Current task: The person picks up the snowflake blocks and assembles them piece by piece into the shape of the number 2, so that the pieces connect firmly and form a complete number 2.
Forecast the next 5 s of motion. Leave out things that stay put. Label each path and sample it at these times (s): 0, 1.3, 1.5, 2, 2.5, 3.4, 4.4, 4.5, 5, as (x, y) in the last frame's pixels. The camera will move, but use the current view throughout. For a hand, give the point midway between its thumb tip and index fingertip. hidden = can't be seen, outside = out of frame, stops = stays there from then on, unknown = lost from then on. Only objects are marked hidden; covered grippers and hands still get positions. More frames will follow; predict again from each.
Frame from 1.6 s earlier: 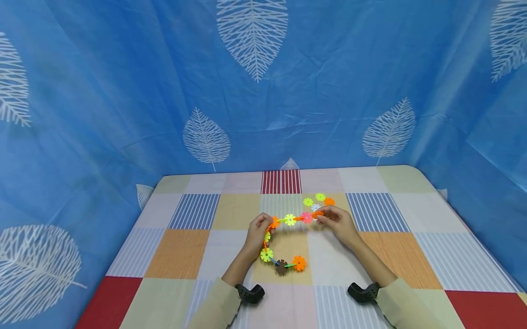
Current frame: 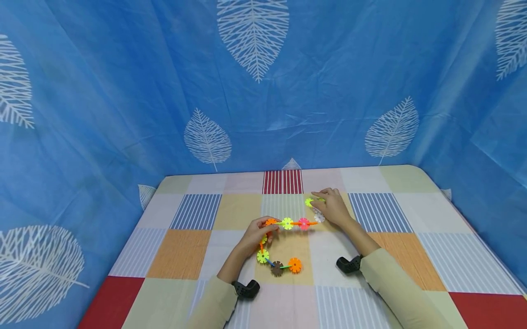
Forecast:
multicolored snowflake block chain: (271, 223) (268, 221) (268, 221) (269, 223) (270, 223) (287, 201) (299, 203) (300, 205) (298, 209)
pink snowflake block: (304, 224) (301, 219) (302, 220) (302, 223) (304, 225) (316, 219) (296, 231) (293, 232) (291, 235)
orange snowflake block: (313, 224) (311, 218) (311, 219) (311, 224) (313, 226) hidden (294, 240) (290, 239) (287, 243)
neon yellow snowflake block: (310, 202) (320, 217) (318, 220) (317, 225) (320, 228) (329, 230) (291, 247) (287, 247) (285, 250)
left hand: (282, 225) (279, 222) (279, 223) (282, 225) (282, 226) (274, 212) (265, 193) (268, 193) (268, 198)
right hand: (314, 200) (324, 215) (323, 217) (321, 222) (319, 218) (314, 214) (299, 237) (297, 239) (293, 241)

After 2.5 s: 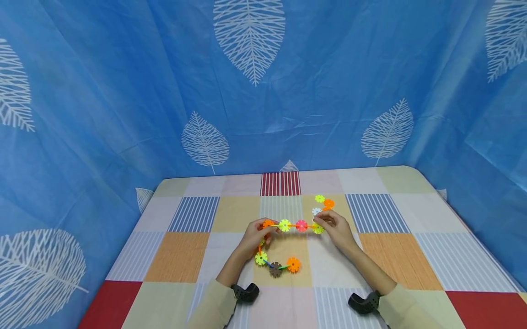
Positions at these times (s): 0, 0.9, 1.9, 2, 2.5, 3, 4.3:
multicolored snowflake block chain: (268, 225) (285, 202) (297, 204) (298, 206) (296, 211) stops
pink snowflake block: (301, 226) (313, 220) (293, 232) (291, 233) (289, 236) stops
orange snowflake block: (310, 227) hidden (292, 241) (288, 240) stops
neon yellow snowflake block: (318, 228) (326, 231) (289, 248) (285, 248) stops
neon yellow snowflake block: (319, 198) (319, 198) (319, 198) (319, 198) (319, 198) (319, 198) (326, 214)
left hand: (279, 227) (272, 214) (263, 195) (265, 195) (265, 200) (255, 206) (284, 246)
right hand: (317, 219) (312, 215) (296, 238) (294, 240) (291, 242) (307, 221) (329, 215)

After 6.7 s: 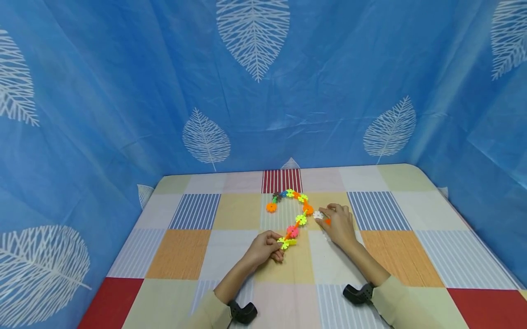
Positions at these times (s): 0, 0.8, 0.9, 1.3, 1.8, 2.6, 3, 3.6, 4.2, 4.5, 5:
white snowflake block: (318, 215) (303, 238) (302, 238) (302, 237) (301, 239) stops
white snowflake block: hidden hidden hidden hidden hidden hidden (329, 235) (314, 237) (311, 237) stops
right hand: (319, 215) (307, 238) (305, 237) (307, 237) (306, 238) (304, 237) (330, 236) (316, 237) (314, 239) (313, 240) (313, 243)

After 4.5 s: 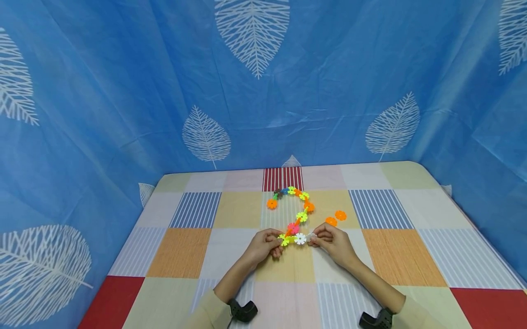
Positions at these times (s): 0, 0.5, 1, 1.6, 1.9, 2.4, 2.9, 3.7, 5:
orange snowflake block: (331, 221) (331, 221) (331, 221) (332, 222) (333, 222) (321, 236) (316, 238) stops
orange snowflake block: (341, 215) (341, 215) (341, 215) (341, 215) (341, 215) (341, 215) (341, 215) (341, 217) (325, 235)
left hand: (285, 239) (286, 240) (286, 240) (283, 229) (313, 238) (310, 239) stops
right hand: (314, 239) (314, 243) (311, 244) (323, 227) (332, 224) (323, 232) (319, 236) (340, 217) (328, 238)

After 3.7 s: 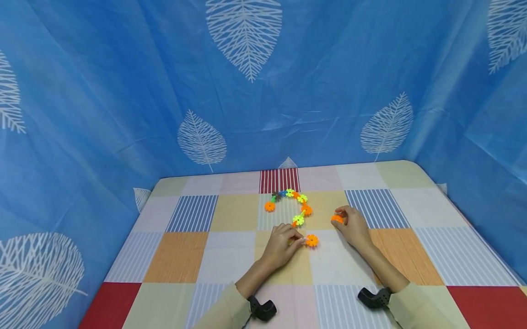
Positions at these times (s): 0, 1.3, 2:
orange snowflake block: (338, 218) (322, 237) (319, 240)
right hand: (337, 218) (325, 240) (321, 243)

